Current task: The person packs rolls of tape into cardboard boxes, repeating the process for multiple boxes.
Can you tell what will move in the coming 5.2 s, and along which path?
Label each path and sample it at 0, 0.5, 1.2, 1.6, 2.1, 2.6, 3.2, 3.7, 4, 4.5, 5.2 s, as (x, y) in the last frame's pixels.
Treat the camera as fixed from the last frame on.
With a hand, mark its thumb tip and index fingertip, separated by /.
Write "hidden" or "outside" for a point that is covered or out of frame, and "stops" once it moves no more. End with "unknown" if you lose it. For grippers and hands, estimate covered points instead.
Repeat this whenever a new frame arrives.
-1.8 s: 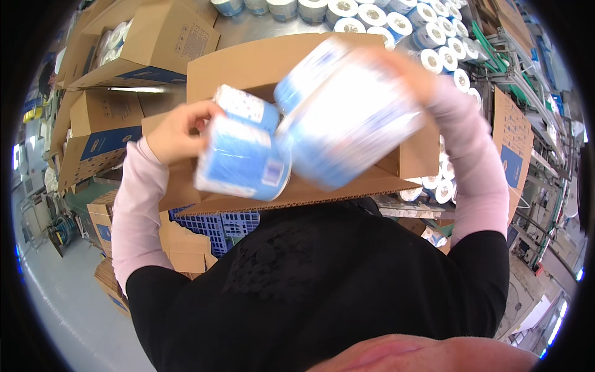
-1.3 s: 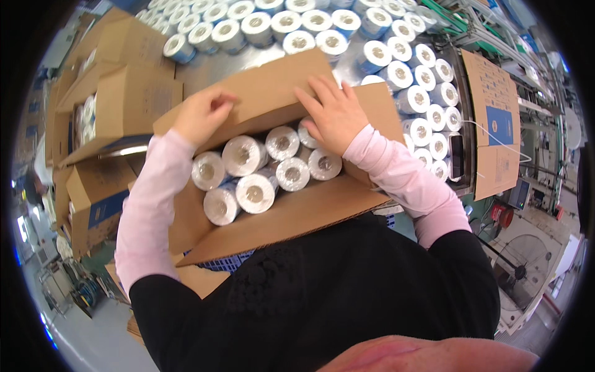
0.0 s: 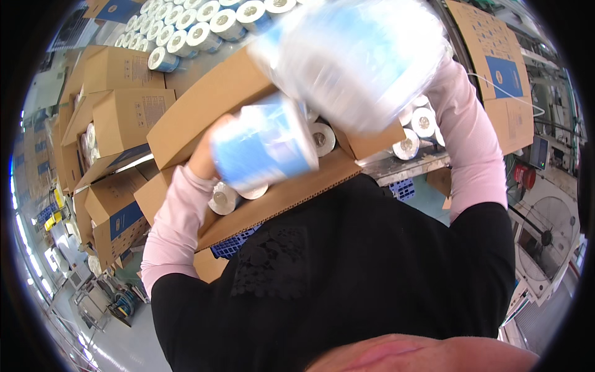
brown cardboard box: (260, 149) (260, 149) (260, 149) (260, 149) (260, 149) (268, 147) (271, 143) (271, 143) (271, 143) (248, 143) (247, 166)
pair of blue-wrapped white rolls: (353, 60) (307, 121) (307, 121) (307, 121) (307, 121) (307, 121) (307, 121) (307, 121) hidden hidden hidden
pair of blue-wrapped white rolls: hidden hidden (259, 23) (251, 29) (184, 197) hidden hidden (191, 201) (191, 201) (191, 201) hidden
pair of blue-wrapped white rolls: hidden hidden (403, 131) (390, 81) (227, 171) (237, 174) (237, 174) (237, 174) (237, 174) (237, 174) hidden
pair of blue-wrapped white rolls: hidden hidden hidden hidden hidden (284, 36) (287, 45) (230, 86) (249, 130) (265, 140) hidden
pair of blue-wrapped white rolls: hidden hidden (339, 49) (339, 49) (339, 49) (339, 49) (358, 55) (392, 16) (306, 123) (310, 117) hidden
left hand: (255, 141)/(253, 123) (218, 103)/(223, 92) (260, 34)/(264, 27) (234, 37)/(239, 34) (195, 208)/(200, 188) (278, 54)/(275, 42) (292, 47)/(293, 44) (244, 86)/(252, 66) (256, 171)/(266, 147) (174, 216)/(163, 206) (187, 192)/(153, 192)
right hand: (373, 46)/(353, 31) (365, 96)/(361, 87) (375, 116)/(384, 110) (387, 81)/(391, 80) (233, 185)/(219, 174) (309, 96)/(300, 66) (348, 59)/(352, 51) (386, 34)/(381, 27) (309, 131)/(297, 127) (350, 52)/(355, 68) (314, 120)/(300, 111)

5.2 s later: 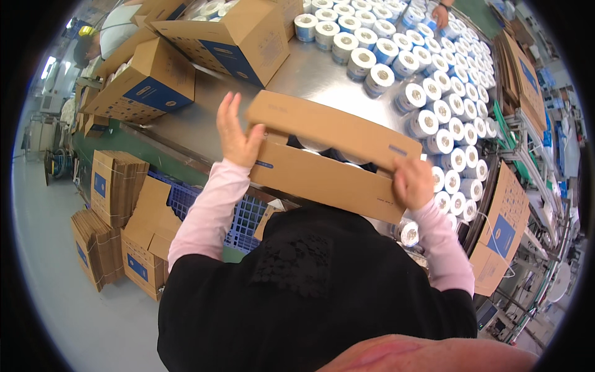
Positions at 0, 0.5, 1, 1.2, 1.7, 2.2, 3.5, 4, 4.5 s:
brown cardboard box: (330, 156) (242, 114) (222, 44) (224, 36) stops
brown cardboard box: (498, 232) (498, 232) (498, 232) (498, 232) (498, 232) (495, 235) (366, 181) (376, 202) (373, 181)
single blue-wrapped white roll: hidden hidden hidden hidden (413, 121) (430, 149) hidden hidden hidden
left hand: (267, 128)/(239, 98) (205, 139)/(223, 132) (206, 58)/(201, 69) (201, 47)/(204, 52) (334, 172)/(331, 170) (435, 142)/(429, 142) (299, 11)/(267, 3) (270, 67)/(269, 33) (309, 152)/(303, 73)
right hand: (402, 168)/(401, 156) (296, 154)/(302, 120) (257, 78)/(261, 52) (254, 76)/(252, 53) (457, 227)/(463, 226) (466, 247)/(478, 249) (419, 244)/(411, 196) (454, 261)/(444, 241) (410, 170)/(412, 173)

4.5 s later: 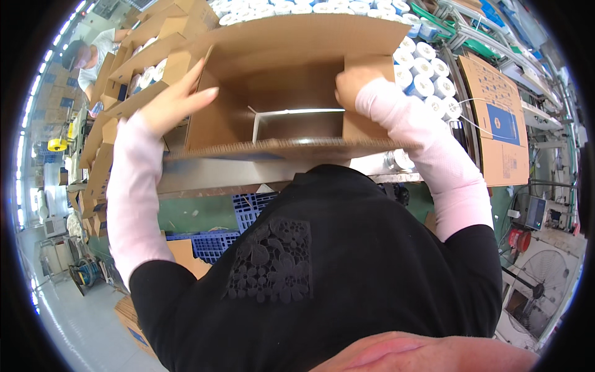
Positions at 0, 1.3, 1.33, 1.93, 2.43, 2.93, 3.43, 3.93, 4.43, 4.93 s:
brown cardboard box: (288, 98) (323, 97) (313, 97) (309, 105) (303, 125) (311, 139) (328, 108) (328, 108) (328, 108) (315, 120)
pair of blue-wrapped white rolls: hidden hidden hidden hidden hidden (341, 53) (346, 51) (325, 14) (323, 118) (309, 131)
pair of blue-wrapped white rolls: hidden hidden hidden hidden hidden (378, 60) (378, 63) (383, 50) (355, 117) (351, 116)
left hand: (221, 103)/(206, 65) (196, 143)/(201, 139) (172, 141)/(179, 134) (207, 93)/(198, 75) (219, 105)/(221, 89) (248, 112)/(248, 103) (341, 72)/(341, 61) (306, 18)/(310, 16) (319, 131)/(325, 122) (307, 37)/(305, 34)
right hand: (344, 87)/(351, 90) (428, 102)/(419, 104) (419, 108)/(410, 110) (393, 86)/(390, 61) (390, 83)/(393, 60) (341, 97)/(340, 98) (379, 65)/(376, 58) (382, 52)/(380, 53) (355, 122)/(352, 117) (358, 91)/(356, 71)

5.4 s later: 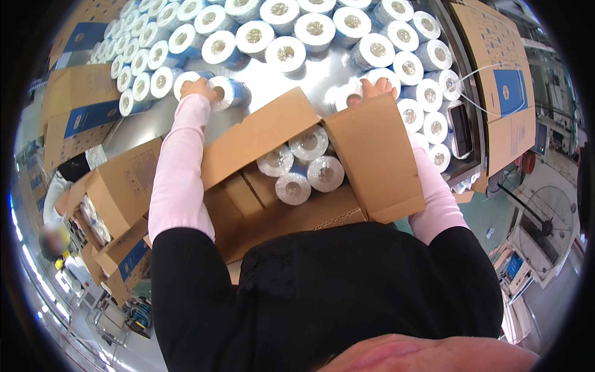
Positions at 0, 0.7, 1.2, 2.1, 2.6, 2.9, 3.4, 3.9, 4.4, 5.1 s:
pair of blue-wrapped white rolls: (210, 90) (210, 252) (217, 226) hidden hidden hidden hidden hidden hidden hidden
pair of blue-wrapped white rolls: (367, 91) (266, 228) (242, 206) (242, 206) hidden hidden hidden hidden hidden hidden
pair of blue-wrapped white rolls: hidden hidden hidden (258, 65) (195, 262) (208, 238) hidden hidden hidden hidden
pair of blue-wrapped white rolls: hidden hidden hidden (338, 55) (219, 293) (225, 231) (242, 226) (242, 226) (242, 226) hidden
pair of blue-wrapped white rolls: hidden hidden hidden hidden hidden hidden (284, 26) (263, 33) (249, 214) (256, 198)
pair of blue-wrapped white rolls: hidden hidden hidden hidden hidden hidden (392, 81) (377, 81) (289, 205) (289, 176)
pair of blue-wrapped white rolls: hidden hidden hidden hidden hidden hidden hidden hidden (167, 122) (199, 60)
left hand: (212, 93)/(204, 81) (192, 269)/(189, 257) (232, 231)/(232, 213) (252, 62)/(247, 52) (182, 270)/(176, 258) (212, 250)/(211, 233) (286, 35)/(288, 16) (236, 45)/(233, 37) (253, 233)/(253, 219) (203, 65)/(195, 55)
right hand: (362, 92)/(365, 82) (254, 211)/(241, 198) (226, 221)/(200, 216) (332, 61)/(335, 47) (230, 254)/(202, 236) (242, 247)/(229, 237) (387, 93)/(389, 73) (380, 75)/(383, 69) (300, 228)/(283, 219) (334, 65)/(329, 43)

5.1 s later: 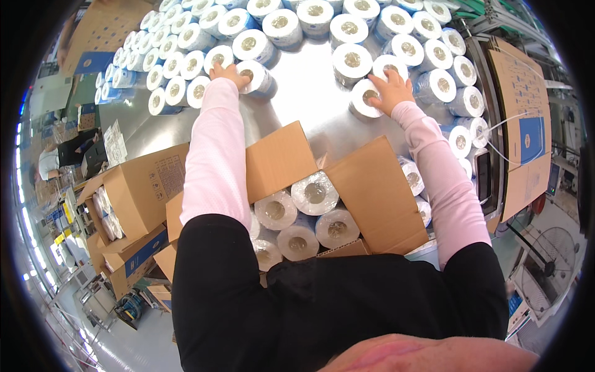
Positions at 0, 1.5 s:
pair of blue-wrapped white rolls: (237, 72) (217, 263)
pair of blue-wrapped white rolls: (377, 86) (247, 243)
left hand: (241, 78)/(233, 65) (184, 120)/(176, 111)
right hand: (374, 100)/(372, 77) (347, 89)/(340, 72)

